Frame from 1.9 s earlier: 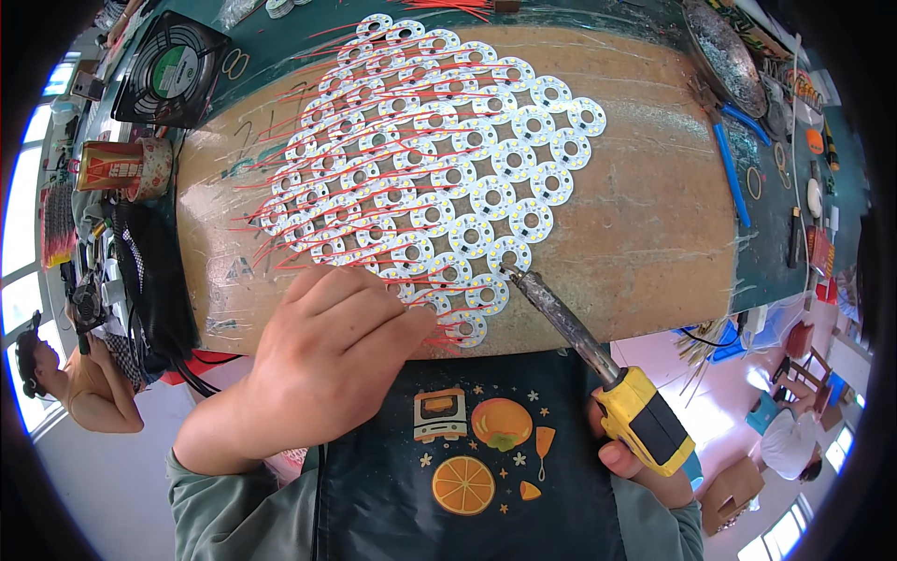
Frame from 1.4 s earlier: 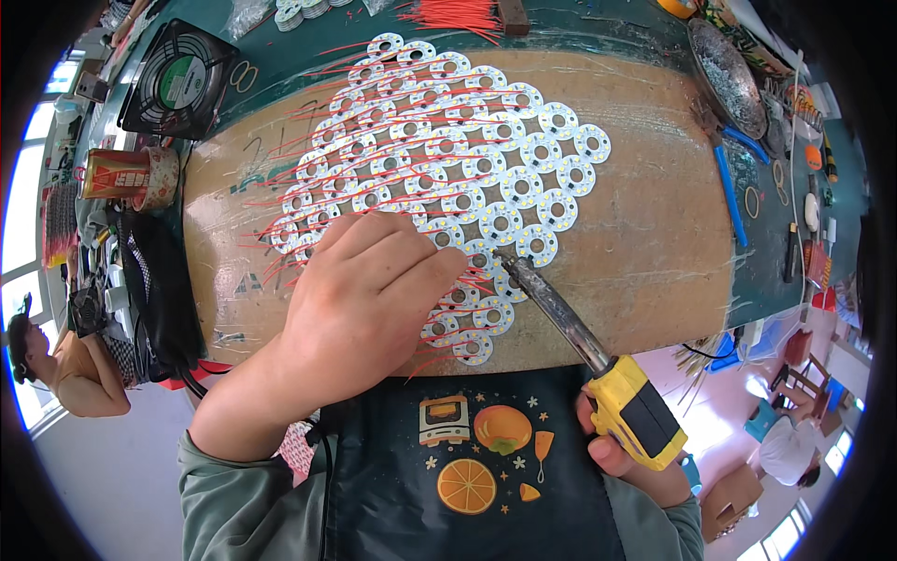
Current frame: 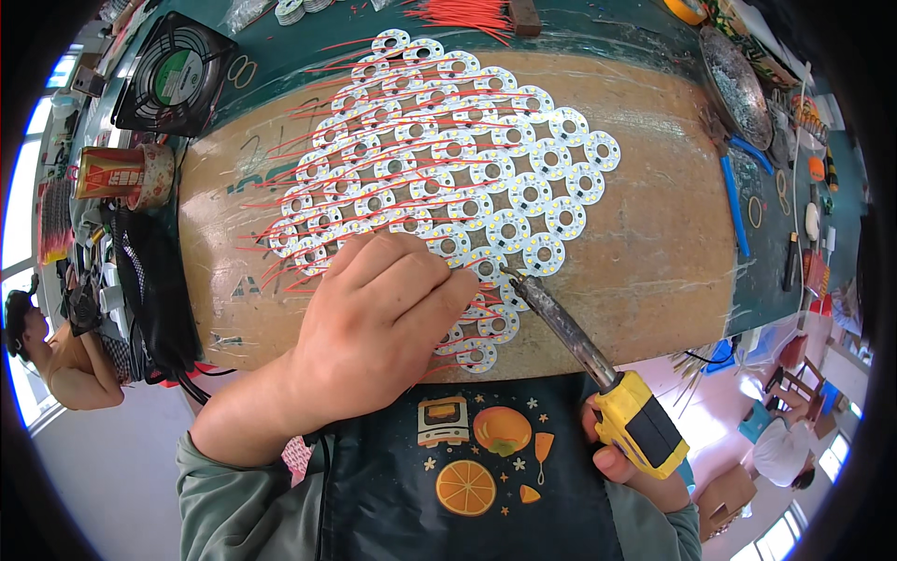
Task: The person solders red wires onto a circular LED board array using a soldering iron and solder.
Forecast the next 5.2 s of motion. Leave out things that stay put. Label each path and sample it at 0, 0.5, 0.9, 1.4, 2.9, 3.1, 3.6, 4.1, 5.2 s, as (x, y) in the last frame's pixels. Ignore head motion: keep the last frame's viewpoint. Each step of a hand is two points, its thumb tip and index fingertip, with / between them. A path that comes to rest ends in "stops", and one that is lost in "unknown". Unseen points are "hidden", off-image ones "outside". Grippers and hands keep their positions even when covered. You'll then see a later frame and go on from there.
yellow soldering gun: (625, 398) (618, 402) (627, 402) (637, 405) (638, 416) (637, 418) (630, 418) (641, 414) (645, 393)
small bunch of red wires: (479, 299) (479, 300) (481, 299) (504, 310) (505, 319) (509, 329) (509, 322) (507, 320) (480, 249)
left hand: (430, 313)/(466, 280) (428, 310)/(465, 280) (430, 311)/(466, 281) (451, 320)/(493, 287) (461, 318)/(498, 293) (464, 326)/(504, 302) (464, 323)/(506, 297) (458, 323)/(503, 296) (431, 260)/(468, 241)
right hand: (584, 459)/(590, 438) (575, 462)/(575, 415) (585, 464)/(583, 429) (598, 459)/(603, 437) (601, 468)/(603, 441) (602, 470)/(603, 441) (590, 474)/(595, 426) (604, 466)/(610, 441) (605, 451)/(608, 429)

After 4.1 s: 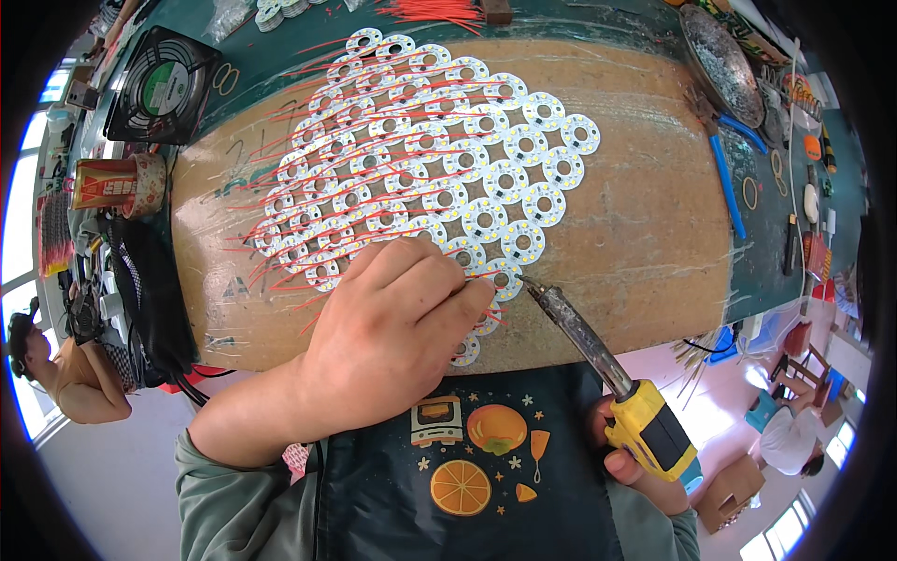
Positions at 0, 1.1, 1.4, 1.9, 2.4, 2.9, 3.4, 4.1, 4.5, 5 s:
yellow soldering gun: (638, 407) (641, 385) (633, 366) (627, 358) (626, 357) (641, 363) (631, 372) (636, 373) (630, 372) (653, 369)
small bunch of red wires: (491, 311) (457, 239) (478, 225) (488, 224) (486, 223) (477, 235) (482, 238) (481, 237) (481, 236) (473, 218)
left hand: (441, 316)/(484, 287) (409, 252)/(443, 231) (420, 247)/(464, 221) (430, 248)/(469, 224) (433, 250)/(469, 224) (427, 250)/(463, 228) (429, 261)/(468, 236) (432, 260)/(467, 235) (429, 258)/(467, 235) (429, 248)/(462, 228)
right hand: (600, 461)/(606, 435) (599, 446)/(603, 422) (588, 434)/(593, 413) (580, 428)/(586, 412) (582, 426)/(588, 410) (597, 435)/(597, 409) (587, 435)/(594, 417) (597, 437)/(598, 418) (590, 438)/(594, 418) (612, 433)/(608, 412)

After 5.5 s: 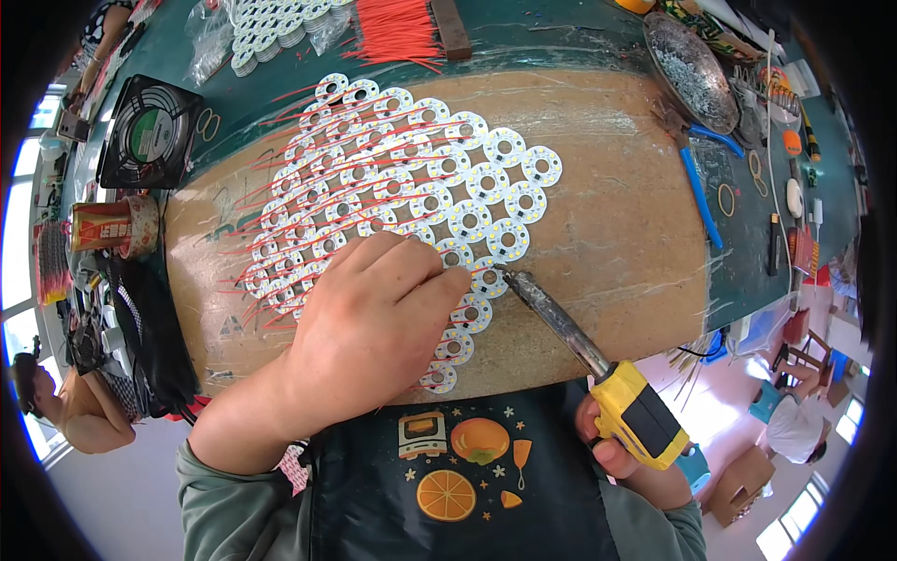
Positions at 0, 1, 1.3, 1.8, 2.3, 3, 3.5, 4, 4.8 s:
yellow soldering gun: (622, 388) (623, 390) (660, 385) (719, 265) (712, 249) (709, 241) (714, 242) (713, 286) (614, 398)
small bunch of red wires: hidden hidden hidden hidden hidden (308, 34) (305, 72) (484, 244) (481, 307)
left hand: (425, 301)/(462, 280) (426, 302)/(463, 281) (432, 300)/(466, 280) (385, 72)/(389, 58) (391, 53)/(388, 48) (288, 30)/(290, 28) (284, 68)/(285, 65) (424, 245)/(453, 224) (429, 325)/(463, 296)
right hand: (584, 452)/(593, 433) (587, 452)/(592, 430) (615, 456)/(608, 417) (693, 368)/(662, 267) (691, 357)/(656, 253) (693, 350)/(655, 253) (694, 349)/(658, 250) (686, 397)/(654, 291) (582, 458)/(578, 416)

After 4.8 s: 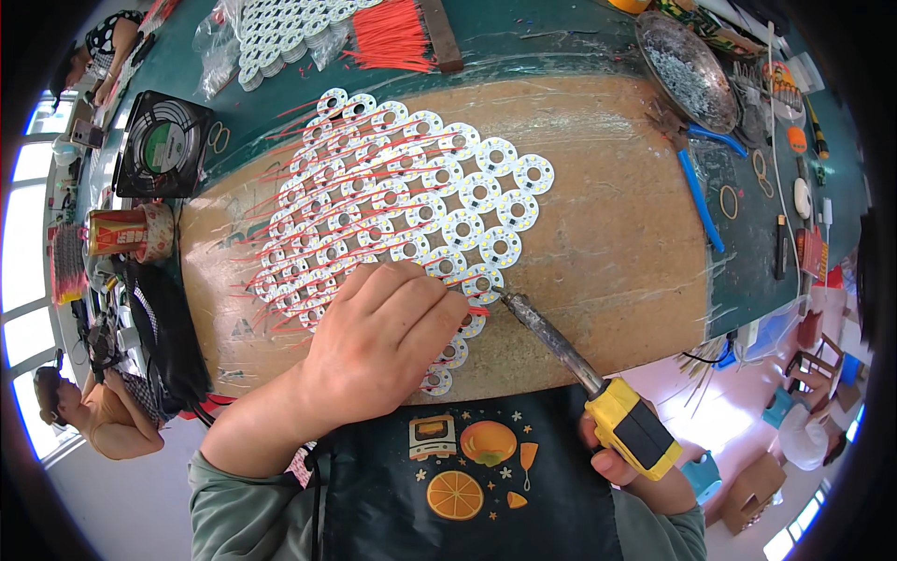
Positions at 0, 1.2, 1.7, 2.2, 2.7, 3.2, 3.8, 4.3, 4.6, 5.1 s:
yellow soldering gun: (614, 404) (638, 392) (624, 394) (612, 387) (611, 385) (623, 392) (614, 398) (628, 398) (641, 397) (633, 399)
small bunch of red wires: (476, 311) (460, 209) (467, 276) (464, 281) (465, 280) (469, 289) (471, 291) (469, 290) (473, 297) (499, 291)
left hand: (427, 329)/(458, 301) (432, 213)/(439, 196) (417, 284)/(436, 265) (414, 301)/(441, 270) (417, 301)/(444, 270) (422, 307)/(446, 276) (428, 317)/(450, 285) (424, 318)/(447, 284) (421, 314)/(450, 283) (451, 314)/(481, 290)
right hand: (579, 463)/(578, 422) (599, 452)/(604, 429) (586, 454)/(593, 434) (568, 452)/(580, 432) (572, 447)/(582, 428) (586, 455)/(589, 433) (573, 456)/(585, 441) (589, 461)/(593, 439) (606, 461)/(604, 433) (595, 457)/(598, 438)

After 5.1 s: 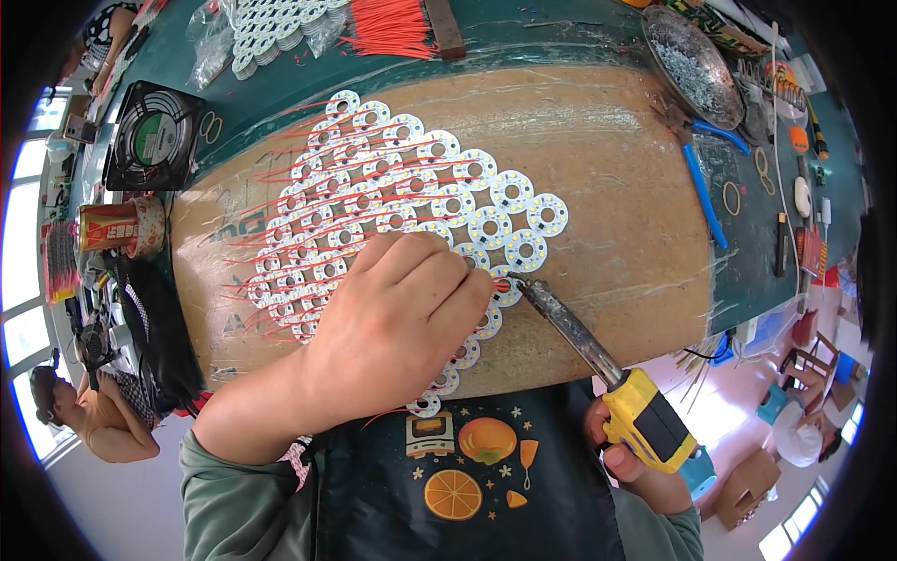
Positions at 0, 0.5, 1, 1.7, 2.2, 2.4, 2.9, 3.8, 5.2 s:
yellow soldering gun: (634, 396) (634, 397) (642, 405) (628, 411) (636, 419) (649, 410) (630, 384) (624, 364) (628, 381)
small bunch of red wires: (500, 286) (499, 286) (506, 305) (505, 302) (503, 300) (501, 302) (485, 251) (485, 242) (488, 258)
right hand: (596, 454)/(599, 434) (597, 457)/(602, 436) (605, 463)/(605, 439) (594, 467)/(600, 451) (603, 476)/(602, 443) (606, 476)/(608, 435) (581, 458)/(587, 425) (587, 432)/(587, 409) (590, 445)/(592, 426)

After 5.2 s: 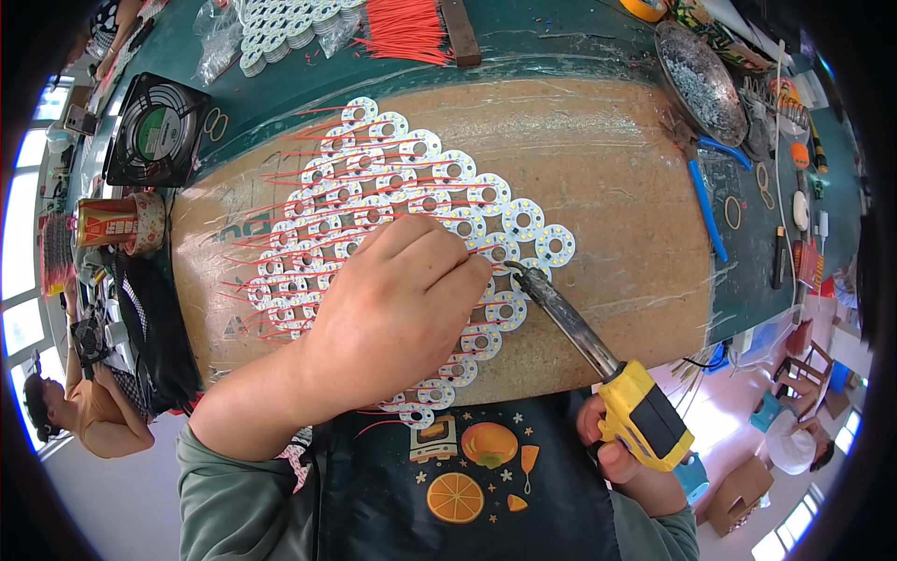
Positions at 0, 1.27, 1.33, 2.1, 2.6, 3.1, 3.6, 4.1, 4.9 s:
yellow soldering gun: (628, 388) (637, 395) (637, 395) (729, 309) (709, 265) (710, 265) (712, 264) (717, 266) (625, 400)
small bunch of red wires: (498, 266) (528, 273) (528, 273) hidden hidden hidden hidden hidden hidden
small bunch of red wires: hidden hidden hidden hidden hidden hidden hidden (460, 34) (519, 303)
left hand: (453, 289)/(484, 271) (477, 298)/(518, 281) (478, 297)/(518, 281) (407, 150)/(407, 129) (377, 27)/(380, 26) (389, 22)/(383, 21) (395, 15)/(394, 11) (427, 44)/(426, 35) (464, 319)/(504, 292)
right hand: (590, 451)/(591, 432) (601, 451)/(600, 434) (603, 452)/(601, 432) (692, 406)/(676, 301) (684, 356)/(662, 272) (681, 362)/(658, 273) (683, 362)/(661, 270) (685, 366)/(664, 273) (589, 454)/(601, 446)

